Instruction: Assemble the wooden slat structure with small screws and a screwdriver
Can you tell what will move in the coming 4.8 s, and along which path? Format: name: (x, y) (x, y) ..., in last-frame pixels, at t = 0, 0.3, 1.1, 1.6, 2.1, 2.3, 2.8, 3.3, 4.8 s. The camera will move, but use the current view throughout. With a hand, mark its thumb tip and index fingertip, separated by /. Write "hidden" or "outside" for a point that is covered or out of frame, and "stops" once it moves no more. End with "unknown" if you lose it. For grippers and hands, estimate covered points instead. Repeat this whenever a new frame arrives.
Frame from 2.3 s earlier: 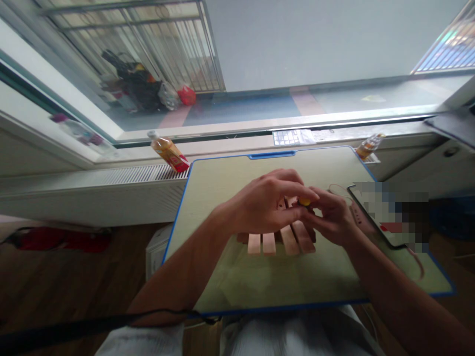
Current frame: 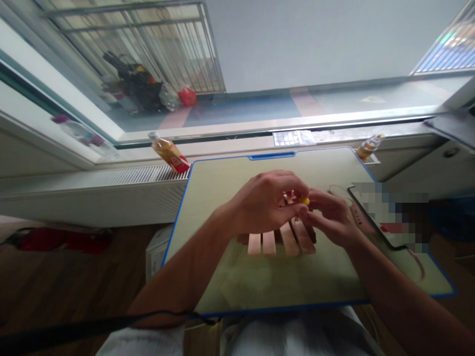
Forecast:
left hand: (303, 207)/(306, 202) (300, 208)/(316, 212) (302, 209)/(317, 210) (304, 205)/(305, 202) (303, 210)/(313, 201) (307, 209)/(302, 202) (302, 204)/(311, 204) (309, 208)/(307, 202) (308, 207)/(316, 206)
right hand: (299, 215)/(295, 204) (296, 217)/(299, 211) (298, 217)/(295, 209) (297, 217)/(297, 205) (297, 218)/(300, 211) (295, 220)/(304, 213) (297, 215)/(296, 208) (295, 218)/(306, 212) (300, 220)/(300, 210)

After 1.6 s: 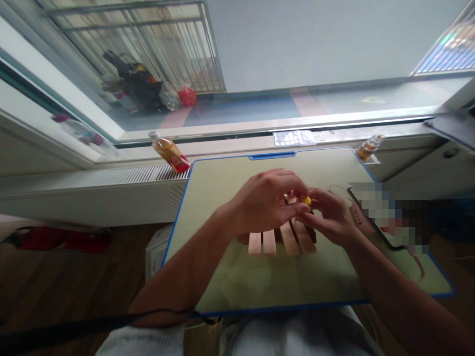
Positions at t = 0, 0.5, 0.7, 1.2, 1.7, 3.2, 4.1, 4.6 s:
left hand: (305, 205)/(306, 202) (304, 209)/(314, 200) (308, 208)/(303, 201) (303, 203)/(312, 204) (309, 208)/(308, 202) (308, 207)/(317, 205) (312, 208)/(313, 202) (318, 210)/(315, 202)
right hand: (297, 216)/(298, 205) (297, 218)/(300, 210) (295, 220)/(304, 213) (298, 215)/(296, 208) (296, 217)/(307, 211) (301, 220)/(300, 210) (306, 217)/(301, 210) (302, 224)/(309, 212)

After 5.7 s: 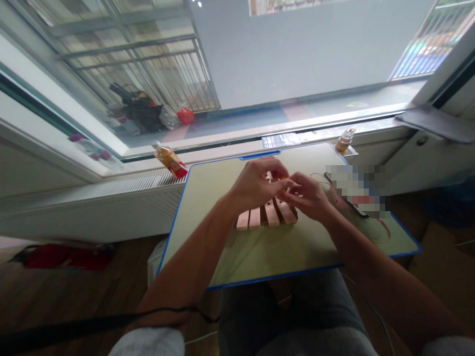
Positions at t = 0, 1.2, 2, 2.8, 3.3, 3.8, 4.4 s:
yellow and black screwdriver: (287, 185) (286, 180) (287, 181) (290, 180) (284, 173) stops
left hand: (291, 181)/(286, 181) (292, 187)/(290, 180) (288, 183)/(288, 180) (258, 172)/(263, 172) (244, 183)/(245, 172) (250, 193)/(250, 181) (250, 193)/(253, 180)
right hand: (278, 196)/(286, 192) (277, 191)/(285, 191) (276, 194)/(284, 190) (280, 190)/(278, 184) (280, 179)/(282, 175) (283, 180)/(283, 177) (285, 176)/(283, 176)

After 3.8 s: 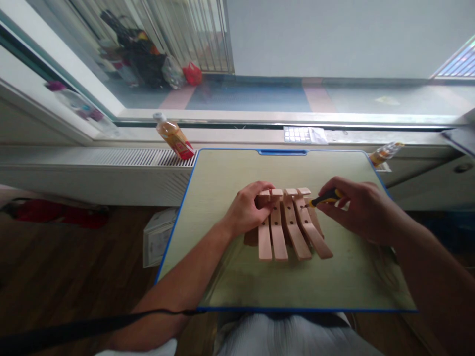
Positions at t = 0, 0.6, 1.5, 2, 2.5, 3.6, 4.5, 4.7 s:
yellow and black screwdriver: (324, 198) (320, 196) (317, 194) (314, 197) (302, 200) (285, 197) (283, 196) (283, 192)
left hand: (271, 206)/(274, 191) (272, 206)/(278, 190) (274, 207)/(278, 190) (274, 207)/(277, 192) (273, 207)/(277, 191) (267, 204)/(274, 189) (283, 216)/(281, 193) (284, 209)/(282, 198)
right hand: (320, 204)/(320, 200) (324, 201)/(320, 198) (313, 202)/(318, 198) (312, 203)/(311, 198) (307, 203)/(304, 203) (283, 204)/(285, 199) (268, 195)/(297, 196) (269, 201)/(294, 193)

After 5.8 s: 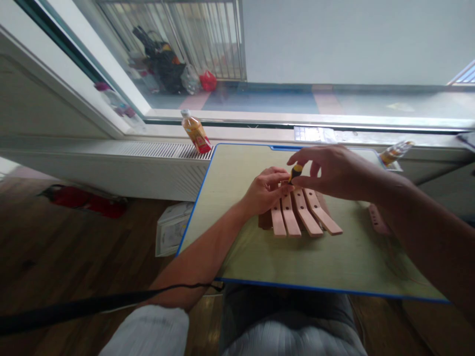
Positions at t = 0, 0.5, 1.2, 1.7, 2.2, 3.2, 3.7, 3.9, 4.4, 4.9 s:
yellow and black screwdriver: (295, 173) (295, 174) (306, 180) (302, 193) (298, 193) (318, 199) (316, 196) (319, 193) (318, 192) (309, 195)
left hand: (294, 188)/(295, 180) (295, 191)/(296, 181) (282, 195)/(296, 183) (279, 194)/(296, 184) (281, 195)/(295, 183) (280, 194)/(297, 185) (283, 195)/(298, 185) (290, 197)/(300, 186) (309, 208)/(310, 197) (309, 206)/(309, 200)
right hand: (294, 178)/(292, 172) (296, 179)/(297, 177) (299, 183)/(305, 182) (299, 198)/(299, 195) (290, 197)/(301, 194) (322, 200)/(321, 200) (311, 198)/(321, 197) (309, 193)/(321, 195) (314, 195)/(315, 195) (311, 203)/(312, 200)

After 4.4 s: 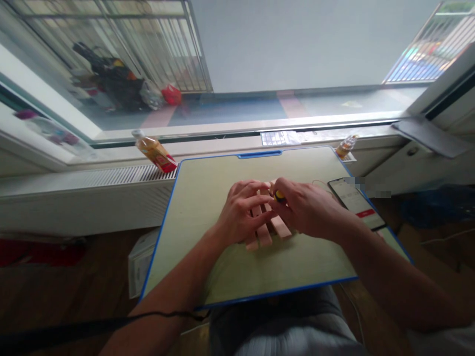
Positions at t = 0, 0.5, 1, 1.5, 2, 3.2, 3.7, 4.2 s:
yellow and black screwdriver: (278, 197) (273, 200) (271, 197) (277, 191) (300, 193) (291, 194) (288, 190) (298, 190)
wooden slat structure: (265, 221) (265, 221) (264, 222) (265, 220) (272, 213) (272, 214) (270, 219) (270, 219)
left hand: (274, 213)/(275, 202) (275, 211)/(275, 205) (273, 209)/(273, 202) (275, 218)/(273, 210) (271, 214)/(271, 216) (270, 213)/(269, 216) (284, 203)/(282, 188) (309, 194)/(298, 186)
right hand: (274, 201)/(276, 200) (273, 208)/(274, 206) (268, 204)/(274, 200) (270, 200)/(282, 202) (294, 197)/(295, 197) (289, 201)/(293, 202) (281, 202)/(292, 198) (284, 204)/(288, 196)

